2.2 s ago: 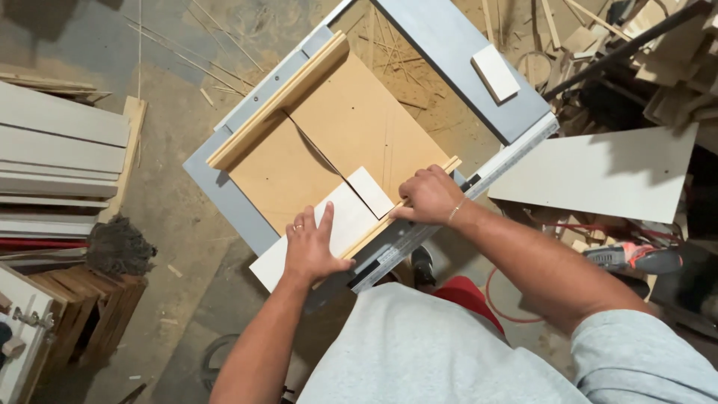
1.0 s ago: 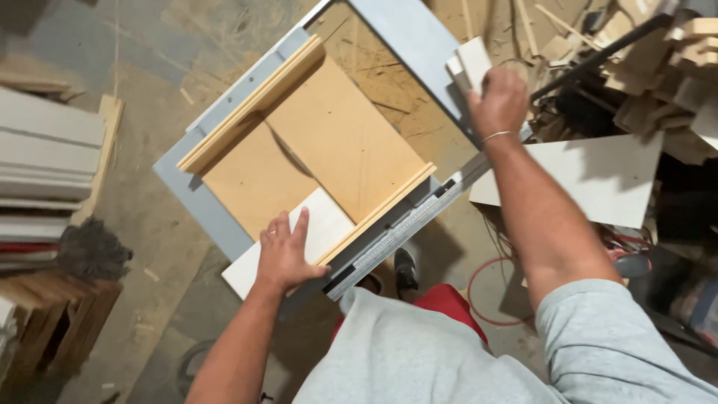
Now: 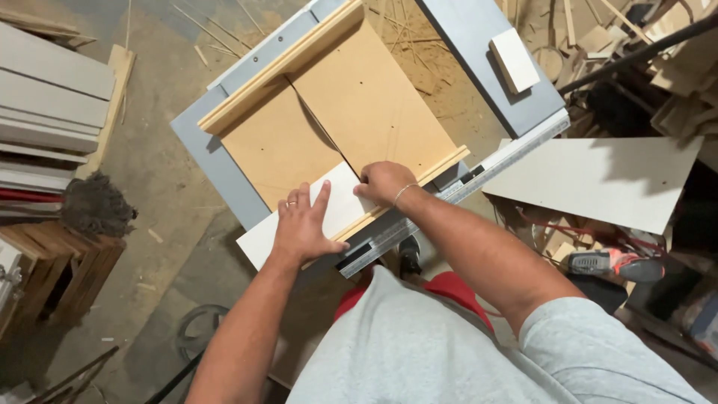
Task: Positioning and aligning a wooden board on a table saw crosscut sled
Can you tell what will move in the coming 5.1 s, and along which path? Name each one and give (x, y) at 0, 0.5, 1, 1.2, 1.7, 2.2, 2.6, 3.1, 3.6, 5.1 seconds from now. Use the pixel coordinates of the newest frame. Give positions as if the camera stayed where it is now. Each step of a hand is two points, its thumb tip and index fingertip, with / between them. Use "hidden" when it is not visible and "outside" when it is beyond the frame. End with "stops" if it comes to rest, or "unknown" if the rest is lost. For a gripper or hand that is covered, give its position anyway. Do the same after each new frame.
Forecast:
left hand: (348, 251)/(327, 184) (294, 228)/(260, 211) (257, 263)/(253, 261) (257, 263)/(253, 262) (256, 264)/(253, 262) (254, 264)/(252, 263) (254, 264)/(254, 264) (254, 264)/(254, 264) (257, 262)/(255, 261) (341, 265)/(315, 198)

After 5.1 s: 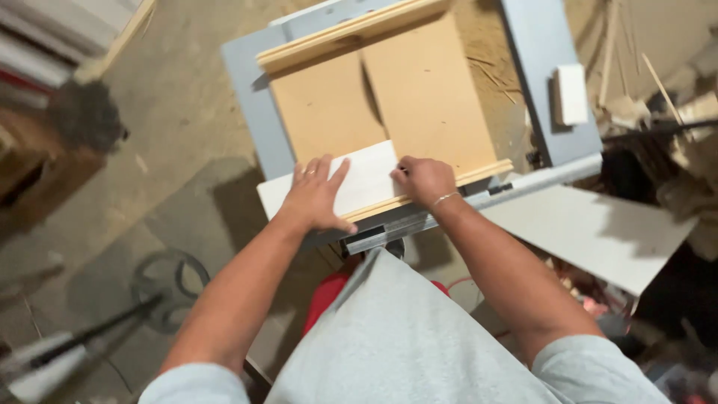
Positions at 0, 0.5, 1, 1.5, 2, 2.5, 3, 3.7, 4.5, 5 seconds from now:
long white board: (330, 184) (335, 179) (332, 182) (339, 182) (344, 181) (340, 182) (332, 185) (329, 188) stops
left hand: (357, 234)/(348, 162) (355, 227)/(346, 157) (336, 221)/(307, 161) (316, 212)/(286, 160) unknown
right hand: (394, 169)/(400, 170) (391, 175)/(398, 180) (296, 181)/(293, 174) (286, 203)/(286, 199) (290, 207)/(285, 204) (284, 202)/(281, 203) (263, 185)/(258, 177) (279, 184)/(270, 178) (292, 220)/(283, 218) (287, 222)/(277, 214)

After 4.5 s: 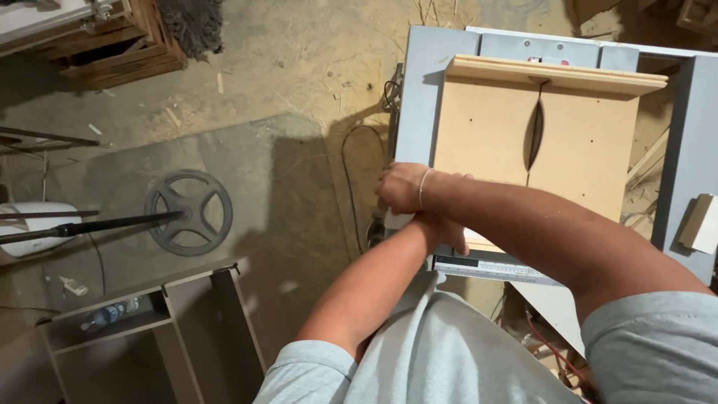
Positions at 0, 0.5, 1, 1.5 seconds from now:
left hand: (458, 248)/(464, 202) (460, 247)/(462, 205) (465, 246)/(464, 206) (462, 257)/(480, 195)
right hand: (395, 216)/(387, 210) (395, 216)/(388, 205) (408, 170)/(406, 157) (479, 192)/(480, 185)

